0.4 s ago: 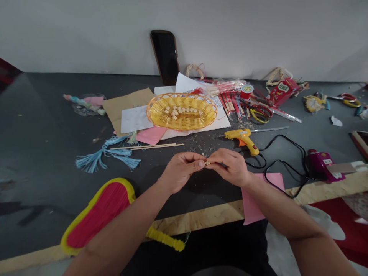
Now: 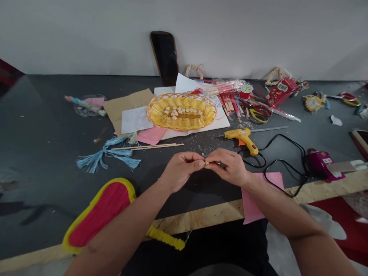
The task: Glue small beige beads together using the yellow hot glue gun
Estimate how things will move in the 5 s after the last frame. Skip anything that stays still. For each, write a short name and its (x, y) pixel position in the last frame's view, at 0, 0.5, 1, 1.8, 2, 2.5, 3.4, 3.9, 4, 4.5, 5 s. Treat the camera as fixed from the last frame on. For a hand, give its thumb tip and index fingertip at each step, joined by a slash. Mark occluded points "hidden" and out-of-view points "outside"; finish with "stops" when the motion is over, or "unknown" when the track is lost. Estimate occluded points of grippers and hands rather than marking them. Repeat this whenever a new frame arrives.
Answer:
small beige bead cluster: (206, 163) (207, 163) (207, 164) (206, 163) (206, 162) (208, 160) (206, 163) (207, 161) (207, 161) (214, 154) (221, 146)
left hand: (207, 163)/(204, 164) (207, 164)/(205, 163) (208, 164)/(205, 164) (208, 164)/(204, 165) (207, 162)/(203, 164) (205, 161)/(204, 160) (207, 162)/(205, 165) (207, 163)/(205, 160) (206, 160)/(205, 160) (200, 152)/(198, 159) (200, 152)/(197, 157)
right hand: (205, 167)/(205, 163) (208, 165)/(206, 164) (208, 165)/(205, 164) (206, 166)/(204, 165) (206, 166)/(204, 162) (208, 164)/(206, 161) (206, 166)/(203, 163) (206, 165)/(204, 161) (207, 165)/(205, 161) (212, 158)/(211, 153) (219, 150)/(218, 146)

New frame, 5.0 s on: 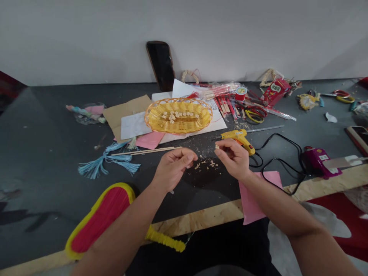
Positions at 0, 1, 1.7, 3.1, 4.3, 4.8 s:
small beige bead cluster: (217, 147) (205, 164) (203, 162) (203, 162) (207, 158) (203, 160)
left hand: (196, 155)/(194, 159) (207, 165)/(204, 164) (205, 163)/(203, 166) (203, 163)/(202, 164) stops
right hand: (215, 151)/(214, 147) (204, 168)/(203, 164) (204, 166)/(200, 163) (206, 165)/(201, 162) (211, 159)/(205, 158) (207, 164)/(205, 160)

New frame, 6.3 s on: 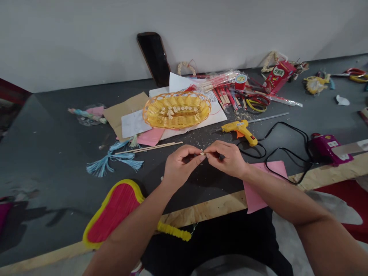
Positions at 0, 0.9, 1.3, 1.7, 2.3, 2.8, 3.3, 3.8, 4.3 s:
small beige bead cluster: (202, 153) (204, 155) (204, 157) (203, 157) (203, 155) (202, 154) (205, 144) (195, 147) (188, 149)
left hand: (204, 156)/(202, 156) (203, 158)/(202, 156) (204, 159)/(203, 158) (205, 159)/(203, 159) (205, 158)/(203, 159) (203, 156)/(203, 159) (172, 136)/(168, 131) (147, 158)/(146, 151) (166, 173)/(165, 162)
right hand: (208, 154)/(205, 157) (205, 162)/(200, 153) (205, 160)/(200, 156) (204, 159)/(199, 156) (204, 158)/(200, 155) (204, 157)/(201, 155) (206, 147)/(205, 146) (187, 151)/(186, 150) (193, 146)/(186, 146)

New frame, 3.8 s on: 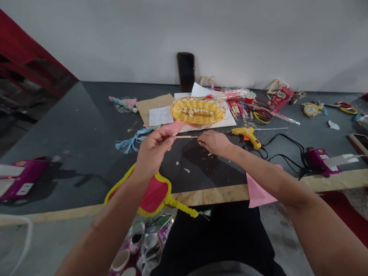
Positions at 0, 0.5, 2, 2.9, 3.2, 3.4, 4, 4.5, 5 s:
yellow hot glue gun: (248, 133) (248, 133) (248, 133) (248, 133) (248, 133) (248, 133) (247, 133) (258, 121) (238, 134)
small beige bead cluster: (209, 141) (201, 144) stops
small beige bead: hidden hidden hidden hidden (216, 153) (215, 146) (213, 147) (213, 143) (207, 141)
left hand: (177, 138)/(174, 134) (185, 155)/(184, 148) (214, 150)/(214, 152) (209, 154)/(212, 156) (216, 154)/(217, 155) (219, 146)/(217, 149) (212, 146)/(211, 148) (212, 145)/(210, 143) (208, 140)/(203, 140)
right hand: (201, 144)/(199, 144) (206, 141)/(200, 141) (227, 144)/(230, 152) (222, 151)/(221, 153) (219, 143)/(217, 147) (218, 142)/(215, 147) (248, 139)/(251, 137) (250, 134)/(248, 130) (243, 140)/(232, 150)

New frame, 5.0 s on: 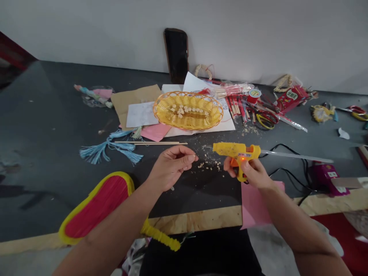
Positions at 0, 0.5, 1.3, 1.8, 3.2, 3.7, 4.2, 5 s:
yellow hot glue gun: (237, 154) (231, 158) (231, 158) (230, 158) (248, 141) stops
small beige bead cluster: (191, 153) (191, 153) (191, 153) (191, 153) (191, 153) (191, 153) (197, 155) (209, 160)
small beige bead: (197, 157) (196, 154) (196, 155) (196, 154) (180, 145) (177, 143) (177, 144) (202, 162)
left hand: (197, 158)/(192, 155) (196, 155)/(193, 153) (197, 155)/(193, 155) (197, 155)/(193, 154) (183, 147)/(178, 144) (180, 144)/(176, 144) (180, 146)/(177, 144) (203, 163)/(200, 161)
right hand: (244, 162)/(228, 168) (235, 168)/(223, 158) (233, 168)/(222, 157) (233, 168)/(223, 160) (251, 135)/(249, 146) (202, 152)/(194, 153) (193, 155)/(192, 154) (207, 165)/(208, 158)

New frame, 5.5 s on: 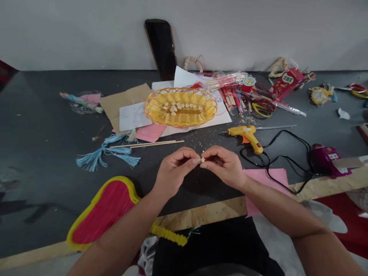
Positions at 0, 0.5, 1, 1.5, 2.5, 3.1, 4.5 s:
right hand: (200, 165)/(201, 160) (199, 165)/(201, 161) (200, 166)/(201, 162) (202, 168)/(203, 162) (207, 161)/(203, 163) stops

